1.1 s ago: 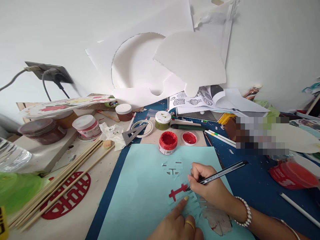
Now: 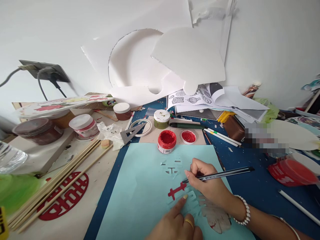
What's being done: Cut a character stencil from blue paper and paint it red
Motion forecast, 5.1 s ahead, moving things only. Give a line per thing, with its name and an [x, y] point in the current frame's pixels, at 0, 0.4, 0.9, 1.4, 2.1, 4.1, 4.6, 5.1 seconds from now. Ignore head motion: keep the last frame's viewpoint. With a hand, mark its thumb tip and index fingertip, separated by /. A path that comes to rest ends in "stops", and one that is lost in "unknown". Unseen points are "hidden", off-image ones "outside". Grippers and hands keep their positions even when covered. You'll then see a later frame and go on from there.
thin black paintbrush: [218, 175] [219, 175] [218, 175] [219, 171] [219, 171] [191, 124] [216, 172] [213, 174]
right hand: [187, 172]/[199, 179] [187, 172]/[199, 179] [186, 173]/[198, 179] [191, 168]/[202, 176] [190, 170]/[202, 177] [172, 122]/[182, 128] [183, 173]/[198, 178] [186, 174]/[198, 180]

